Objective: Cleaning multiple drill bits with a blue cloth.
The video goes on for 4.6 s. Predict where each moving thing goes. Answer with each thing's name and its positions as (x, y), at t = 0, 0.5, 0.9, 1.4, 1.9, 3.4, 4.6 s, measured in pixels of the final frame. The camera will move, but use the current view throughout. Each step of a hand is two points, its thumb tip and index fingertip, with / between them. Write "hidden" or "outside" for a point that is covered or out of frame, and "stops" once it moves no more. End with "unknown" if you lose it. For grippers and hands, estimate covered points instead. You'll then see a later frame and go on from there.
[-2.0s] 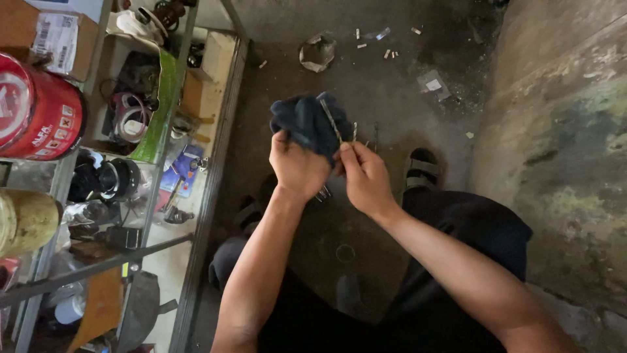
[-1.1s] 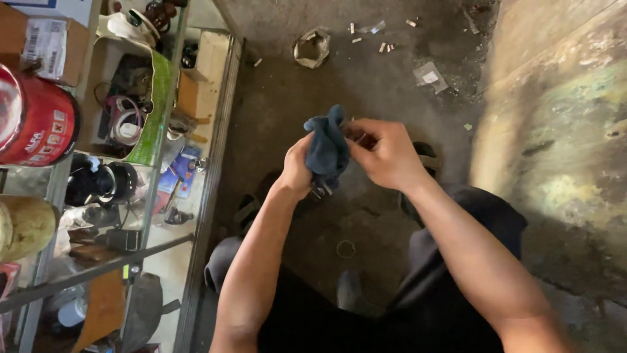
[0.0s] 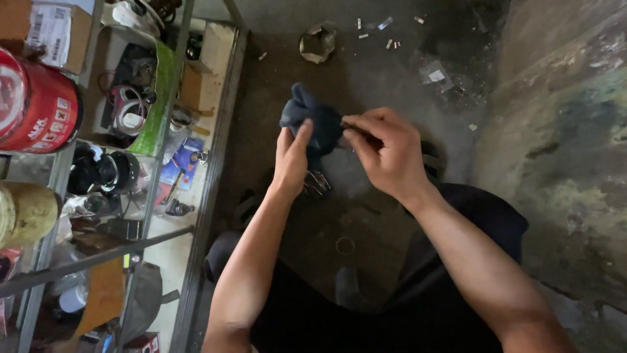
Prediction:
blue cloth: (313, 122) (314, 136) (313, 131) (293, 131) (322, 136) (334, 157) (310, 139)
metal twist drill bit: (347, 126) (353, 125) (358, 124) (364, 122) (355, 118) (356, 117) (371, 103)
left hand: (306, 122)/(310, 115) (318, 139)/(322, 134) (324, 139)/(324, 131) (280, 120)/(297, 115) (285, 128)/(332, 120) (333, 138)/(340, 141) (274, 120)/(307, 112)
right hand: (348, 134)/(348, 119) (342, 147)/(339, 139) (343, 140)/(341, 132) (363, 131)/(360, 122) (354, 130)/(351, 120) (359, 117)/(354, 112) (394, 88)/(389, 90)

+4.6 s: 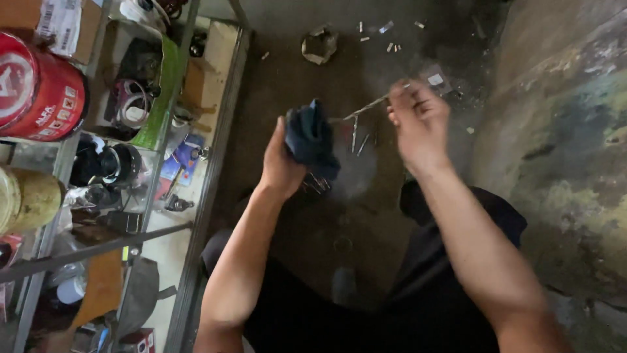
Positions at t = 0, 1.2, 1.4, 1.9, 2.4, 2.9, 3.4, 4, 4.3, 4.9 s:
blue cloth: (312, 137) (300, 126) (301, 128) (303, 130) (303, 138) (303, 137) (298, 135) stops
metal twist drill bit: (372, 104) (326, 120) (326, 123) (332, 137) (331, 145) (331, 144) (326, 149) (321, 154) hidden hidden
left hand: (277, 118)/(310, 111) (297, 135)/(288, 109) (297, 133)/(295, 114) (308, 146)/(300, 117) (308, 153)/(303, 144) (309, 147)/(307, 142) (304, 140)/(303, 142) stops
right hand: (395, 90)/(391, 91) (342, 136)/(340, 131) (345, 139)/(339, 132) (352, 141)/(345, 136) (345, 149)/(343, 141) (341, 152)/(342, 139) (330, 156)/(332, 152) (323, 163)/(326, 157) (327, 156)/(327, 167) (321, 161)/(321, 159)

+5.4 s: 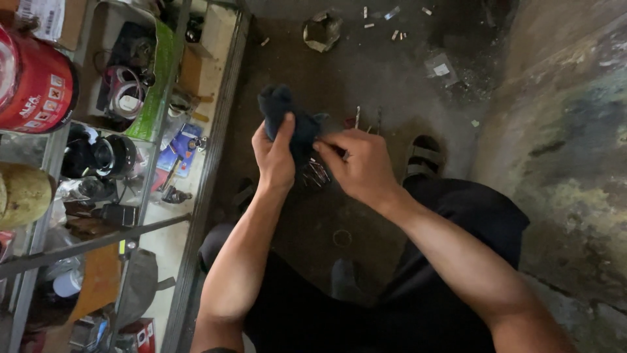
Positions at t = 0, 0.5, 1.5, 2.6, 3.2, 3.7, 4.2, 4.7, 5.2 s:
blue cloth: (292, 122) (252, 114) (250, 107) (326, 154) (328, 161) (327, 158) (333, 160) (337, 169) (342, 155)
metal twist drill bit: hidden (310, 125) (292, 142) hidden hidden (351, 121) (348, 126) (353, 128) (354, 122)
left hand: (289, 117)/(294, 122) (232, 98)/(243, 96) (220, 94)/(243, 89) (318, 138)/(337, 141) (328, 147)/(338, 148) (332, 145)/(332, 143) (334, 150)/(337, 149) (334, 155)/(346, 154) (344, 152)/(338, 146)
right hand: (318, 147)/(321, 141) (328, 145)/(333, 141) (309, 163)/(313, 162) (338, 143)/(345, 132) (348, 138)/(342, 130) (351, 126)/(348, 119) (352, 130)/(347, 119) (350, 135)/(347, 134) (352, 124)/(355, 125)

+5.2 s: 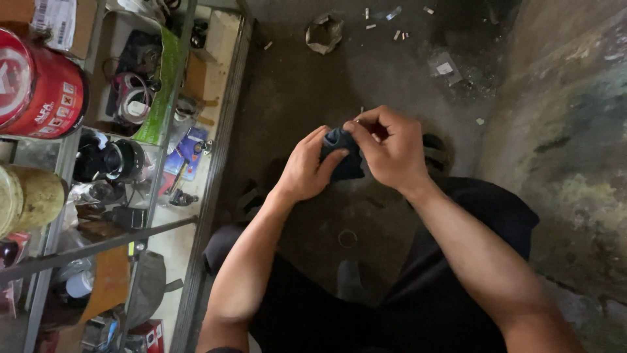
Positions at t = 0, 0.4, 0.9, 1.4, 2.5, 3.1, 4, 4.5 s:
blue cloth: (343, 155) (346, 162) (344, 163) (350, 163) (358, 162) (352, 164) (347, 166) (347, 167)
metal twist drill bit: (355, 123) (359, 123) (352, 122) (360, 118) (374, 112) (366, 117) (359, 116) (363, 120)
left hand: (344, 152)/(338, 146) (345, 153)/(351, 152) (339, 151)/(347, 151) (344, 150)/(351, 153) (353, 143)/(365, 158) (345, 143)/(364, 147) (337, 150)/(352, 156) (337, 149)/(352, 157)
right hand: (352, 124)/(356, 125) (355, 127)/(355, 129) (362, 123)/(353, 114) (355, 126)/(356, 132) (372, 109)/(373, 115) (369, 119)/(359, 119) (360, 119)/(357, 111) (359, 122)/(353, 114)

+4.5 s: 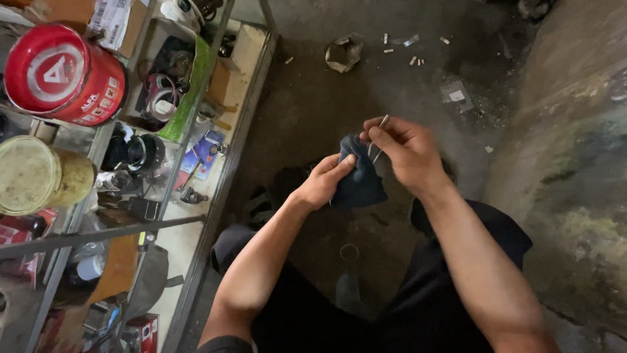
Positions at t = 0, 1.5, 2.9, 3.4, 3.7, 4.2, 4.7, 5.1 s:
blue cloth: (359, 175) (356, 172) (331, 150) (339, 155) (334, 167) (332, 181) (331, 197) (301, 172)
metal twist drill bit: (378, 129) (389, 115) (352, 128) (349, 139) (348, 154) (338, 173) (336, 179) (335, 184)
left hand: (350, 156)/(364, 165) (351, 155)/(363, 159) (319, 129)/(330, 135) (327, 142)/(340, 132) (331, 147)/(336, 135) (311, 171)/(319, 158) (327, 186)/(325, 159) (286, 162)/(289, 149)
right hand: (374, 131)/(369, 124) (378, 126)/(377, 127) (349, 144)/(351, 141) (350, 147)/(354, 151) (348, 166)/(358, 163) (350, 188)/(352, 189) (350, 195)/(355, 201) (346, 200)/(352, 196)

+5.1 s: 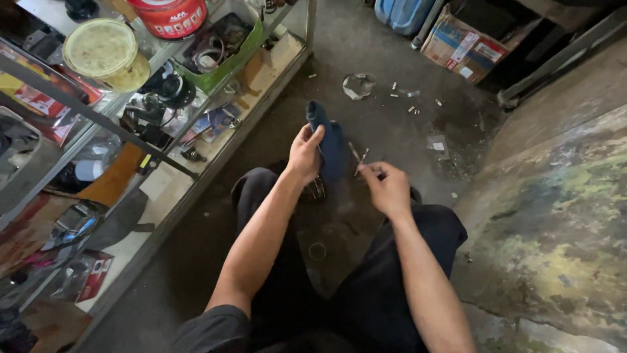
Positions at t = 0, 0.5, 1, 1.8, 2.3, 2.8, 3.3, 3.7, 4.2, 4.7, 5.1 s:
blue cloth: (328, 143) (346, 162) (345, 158) (352, 168) (351, 177) (352, 180) stops
metal twist drill bit: (356, 155) (361, 160) (365, 145) (373, 154) (379, 160) (382, 158) (387, 156) (381, 158) (380, 155) (380, 157) (386, 156)
left hand: (322, 129)/(325, 123) (349, 151)/(348, 142) (338, 141)/(344, 139) (353, 154)/(360, 149) (354, 164)/(365, 155) (360, 167)/(369, 157) (362, 170)/(372, 159) (359, 172)/(370, 158) stops
right hand: (361, 168)/(364, 170) (361, 168)/(367, 167) (369, 159)/(368, 163) (364, 170)/(367, 178) (374, 165)/(373, 156) (381, 165)/(380, 159) (383, 161)/(378, 162) (381, 165)/(376, 160) (386, 160)/(377, 158) (385, 160)/(375, 160) (390, 159)/(381, 156)

